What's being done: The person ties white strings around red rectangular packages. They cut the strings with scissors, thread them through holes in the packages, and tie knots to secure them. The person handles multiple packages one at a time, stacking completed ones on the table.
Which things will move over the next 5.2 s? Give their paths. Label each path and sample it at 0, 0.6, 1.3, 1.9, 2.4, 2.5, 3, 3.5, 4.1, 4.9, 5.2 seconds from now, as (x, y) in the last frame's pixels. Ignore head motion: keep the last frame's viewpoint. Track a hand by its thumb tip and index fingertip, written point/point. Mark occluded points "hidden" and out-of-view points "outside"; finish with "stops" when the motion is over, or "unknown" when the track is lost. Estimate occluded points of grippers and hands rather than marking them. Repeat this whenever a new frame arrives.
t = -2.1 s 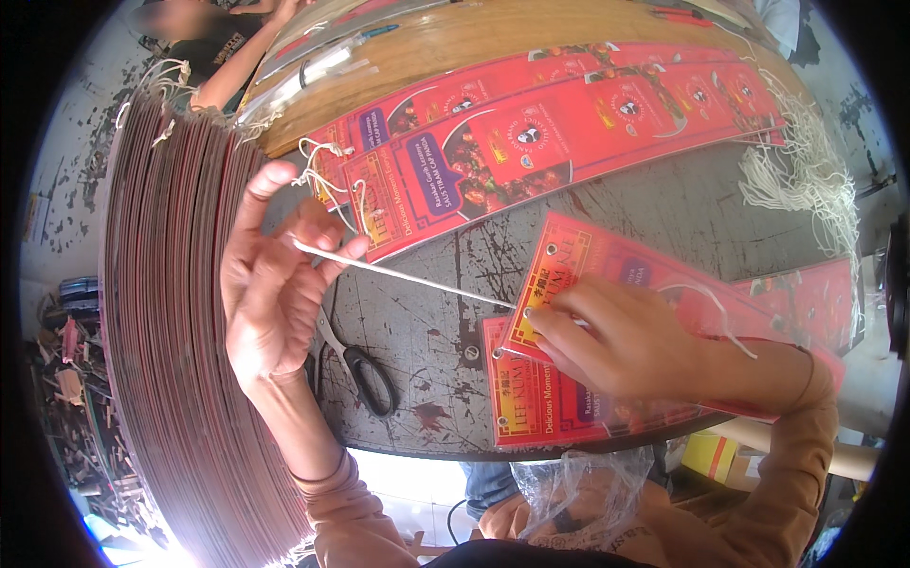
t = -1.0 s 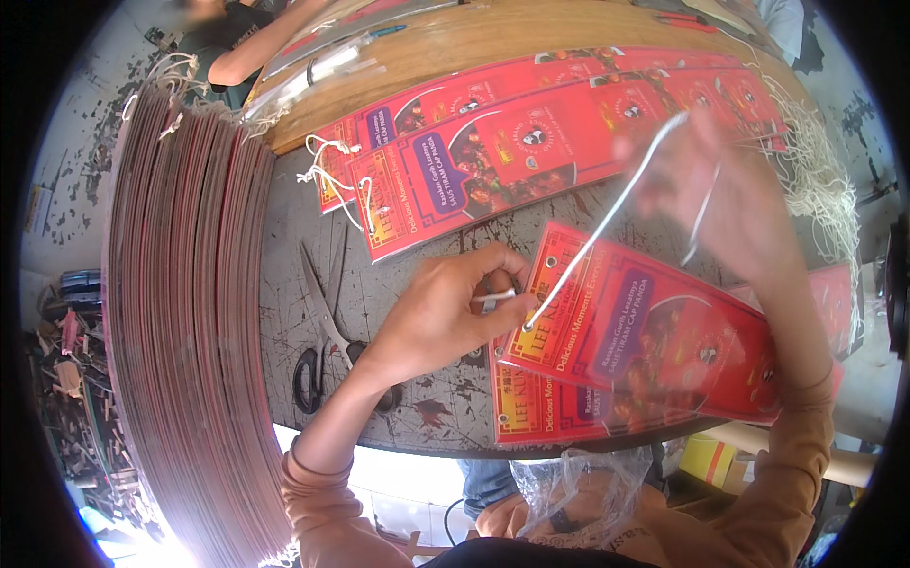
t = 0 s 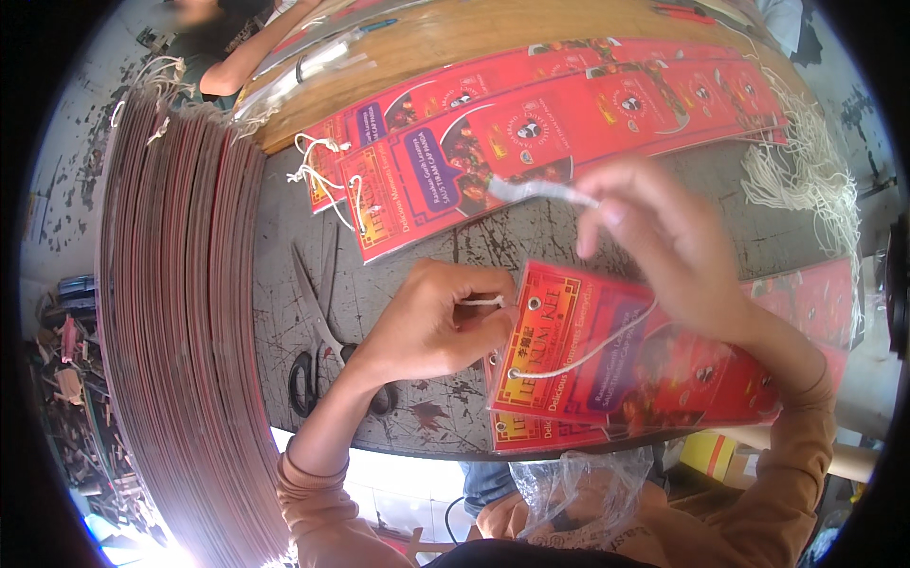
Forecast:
long red printed package: (682, 362) (677, 373) (680, 372) (677, 377) (677, 386) (685, 387) (680, 387) (678, 399) (678, 399) (678, 399) (681, 385)
white string: (604, 342) (563, 345) (562, 351) (558, 364) (553, 372) (546, 371) (550, 358) (547, 350) (547, 376) (535, 360) (532, 325)
left hand: (502, 317)/(501, 316) (495, 291)/(508, 277) (512, 287)/(516, 278) (516, 298)/(514, 288) (511, 285)/(529, 273) (505, 269)/(517, 259) (509, 280)/(507, 258) (487, 273)/(541, 250) (520, 323)/(559, 235) (436, 324)/(472, 209) (466, 268)/(455, 216)
right hand: (602, 216)/(590, 205) (575, 281)/(581, 272) (568, 276)/(587, 271) (552, 299)/(567, 286) (560, 313)/(568, 283) (553, 358)/(551, 316) (562, 322)/(556, 274) (551, 318)/(547, 293) (532, 339)/(544, 311) (548, 326)/(556, 312) (569, 268)/(574, 262)

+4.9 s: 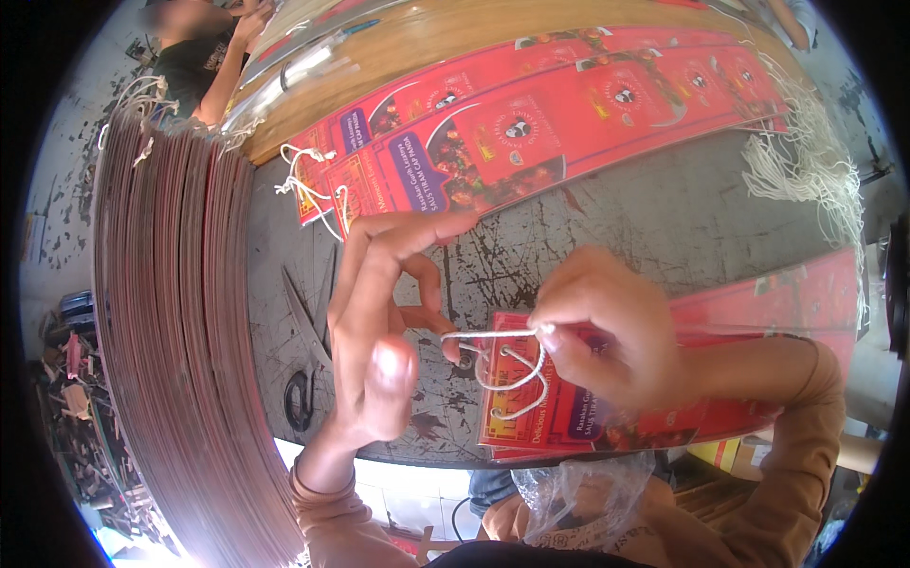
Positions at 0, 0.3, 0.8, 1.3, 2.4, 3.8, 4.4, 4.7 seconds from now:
long red printed package: (675, 412) (678, 397) (670, 312) (687, 311) (678, 365) stops
white string: (523, 378) (521, 341) (534, 214) (501, 302) (510, 298) (509, 298) (493, 295) (487, 305)
left hand: (406, 360)/(454, 219) (444, 290)/(437, 227) (436, 404)/(491, 380) (492, 315)/(507, 329) (487, 303)/(509, 284) (498, 295)/(480, 278) (495, 305)/(466, 259) (472, 306)/(467, 289)
right hand: (539, 337)/(546, 324) (559, 276)/(564, 271) (675, 205)/(659, 179) (544, 378)/(543, 369) (520, 273)/(521, 260) (522, 296)/(512, 279) (522, 294)/(499, 257) (518, 300)/(500, 264)

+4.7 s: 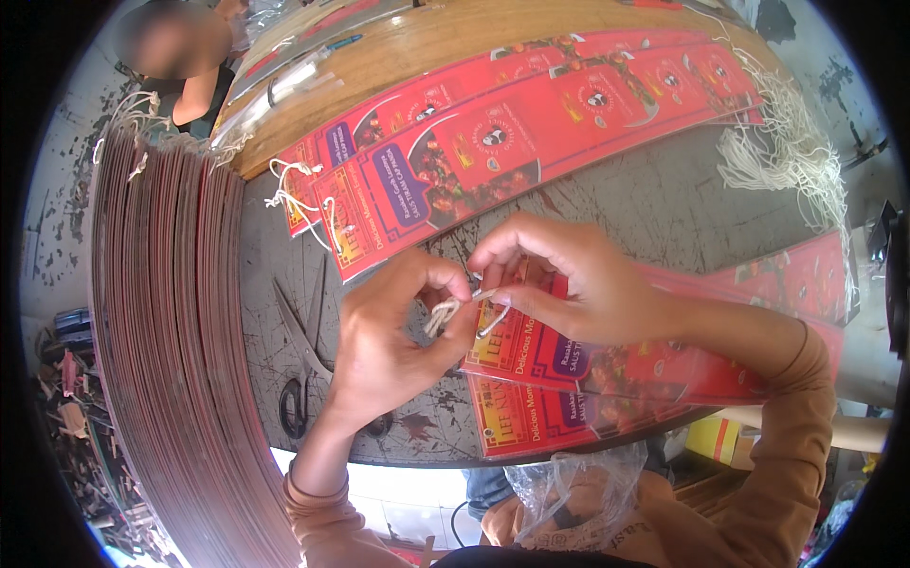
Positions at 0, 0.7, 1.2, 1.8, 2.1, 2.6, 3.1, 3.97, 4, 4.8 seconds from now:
long red printed package: (661, 348) (663, 304) (654, 297) (484, 127) (496, 110) (514, 125) stops
white string: (472, 301) (487, 314) (467, 284) (203, 244) (265, 211) (278, 252) stops
long red printed package: (640, 415) (640, 415) (640, 415) (640, 415) (640, 415) (682, 351) (696, 315) stops
white string: hidden hidden hidden hidden hidden (725, 166) (685, 262) stops
left hand: (460, 304)/(453, 288) (492, 323)/(479, 207) (476, 292)/(465, 240) (216, 221)/(238, 196) (277, 204)/(262, 197) (471, 409)/(475, 312) (491, 353)/(489, 255) (498, 370)/(497, 252) stops
right hand: (503, 297)/(483, 263) (515, 410)/(494, 418) (507, 387)/(488, 380) (764, 88)/(760, 61) (733, 167)/(736, 158) (717, 155)/(720, 149) (560, 394)/(544, 381) (556, 391)/(534, 365) (557, 392)/(536, 367) (558, 389)/(542, 371)

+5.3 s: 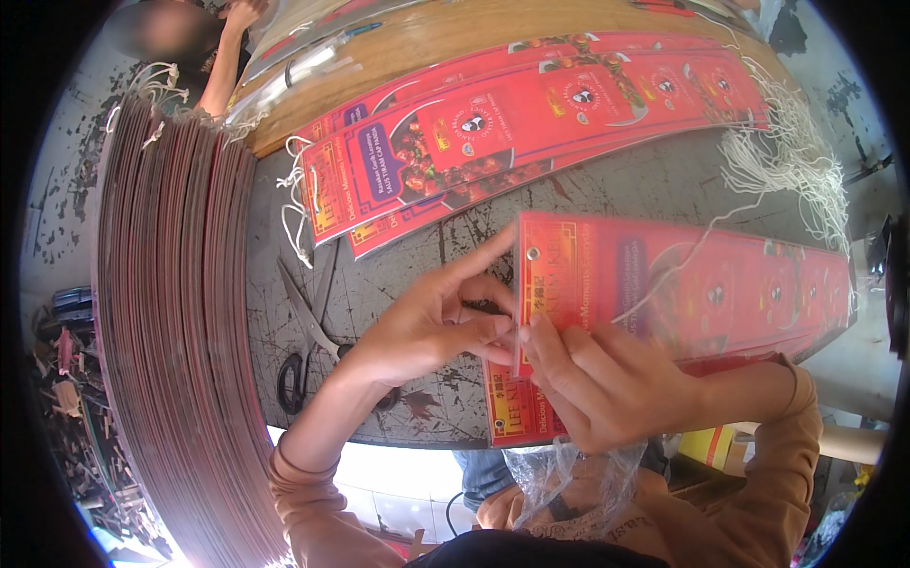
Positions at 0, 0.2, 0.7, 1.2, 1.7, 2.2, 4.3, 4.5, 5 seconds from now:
long red printed package: (704, 294) (701, 290) (698, 277) (626, 261) (603, 255) (682, 334) (666, 347) stops
white string: (675, 267) (672, 267) (504, 294) (485, 300) (557, 189) (624, 277) (569, 372) stops
left hand: (508, 326)/(510, 225) (509, 332)/(503, 214) (433, 256)/(411, 162) (352, 214)/(357, 170) (381, 206)/(366, 222) (498, 282)/(469, 300) (498, 289)/(500, 282) (502, 291)/(494, 285) (501, 292)/(502, 277)
right hand: (552, 370)/(547, 338) (548, 365)/(531, 331) (566, 349)/(551, 313) (586, 320)/(599, 317) (761, 116)/(747, 131) (765, 52)/(756, 71) (531, 282)/(538, 266) (528, 288)/(533, 270) (533, 286)/(537, 277)

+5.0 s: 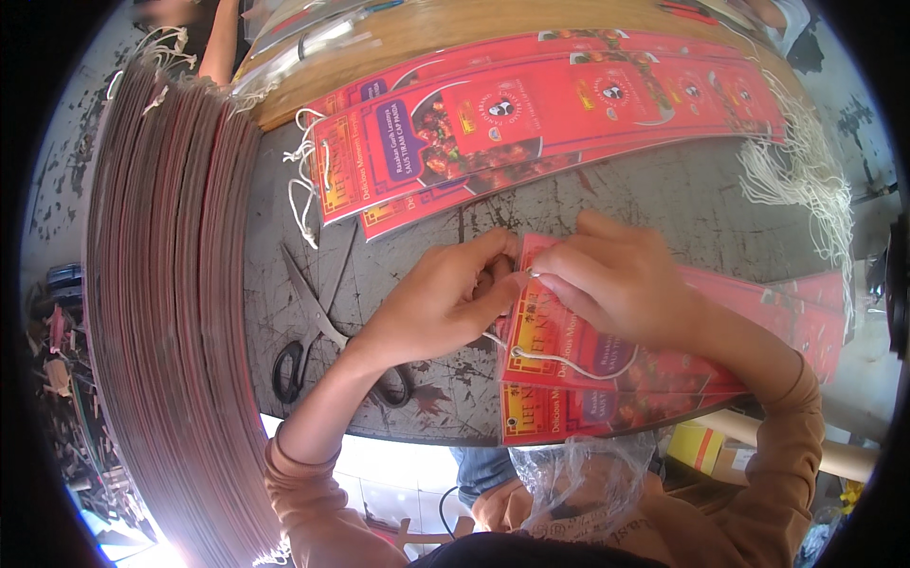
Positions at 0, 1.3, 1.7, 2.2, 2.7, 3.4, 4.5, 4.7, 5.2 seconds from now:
long red printed package: (682, 354) (691, 327) (698, 301) (701, 320) stops
white string: (583, 373) (441, 219) (516, 262) (517, 257) (549, 253) (549, 298) (547, 327) (539, 333) (540, 338)
left hand: (518, 284)/(518, 268) (342, 213)/(348, 181) (528, 330)/(457, 205) (454, 470)/(468, 207) (449, 471)/(516, 226) (535, 308)/(539, 251) (546, 360)/(537, 392) (542, 379)/(538, 389) (546, 400)/(538, 408)
right hand: (552, 280)/(559, 271) (549, 317)/(556, 220) (550, 316)/(555, 287) (534, 323)/(535, 295) (534, 332)/(537, 313) (555, 287)/(561, 277) (546, 410)/(539, 410) (543, 428)/(522, 432) (543, 464)/(539, 460)

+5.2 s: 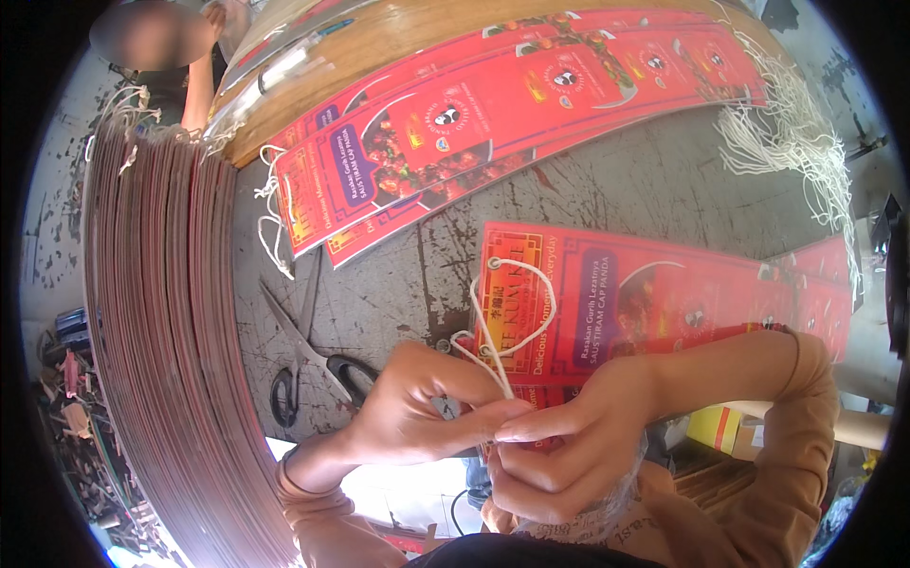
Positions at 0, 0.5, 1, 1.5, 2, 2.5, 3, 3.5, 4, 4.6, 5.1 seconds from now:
white string: (503, 349) (467, 284) (471, 277) (487, 307) (502, 302) (504, 304) (490, 284) (486, 285) (495, 287) (477, 283) (461, 284)
left hand: (511, 413)/(507, 420) (441, 336)/(484, 342) (440, 309)/(464, 320) (486, 329)/(485, 308) (480, 307)/(498, 294) (482, 302)/(495, 285) (476, 290)/(470, 257) (467, 290)/(454, 247) (489, 298)/(473, 264) (458, 278)/(453, 262) (471, 284)/(451, 253)
right hand: (519, 474)/(512, 471) (495, 427)/(481, 412) (506, 405)/(498, 392) (497, 298)/(499, 289) (500, 269)/(497, 256) (501, 273)/(498, 267) (497, 286)/(495, 268) (496, 293)/(492, 283) (502, 274)/(487, 271) (500, 307)/(482, 267) (495, 302)/(492, 260)

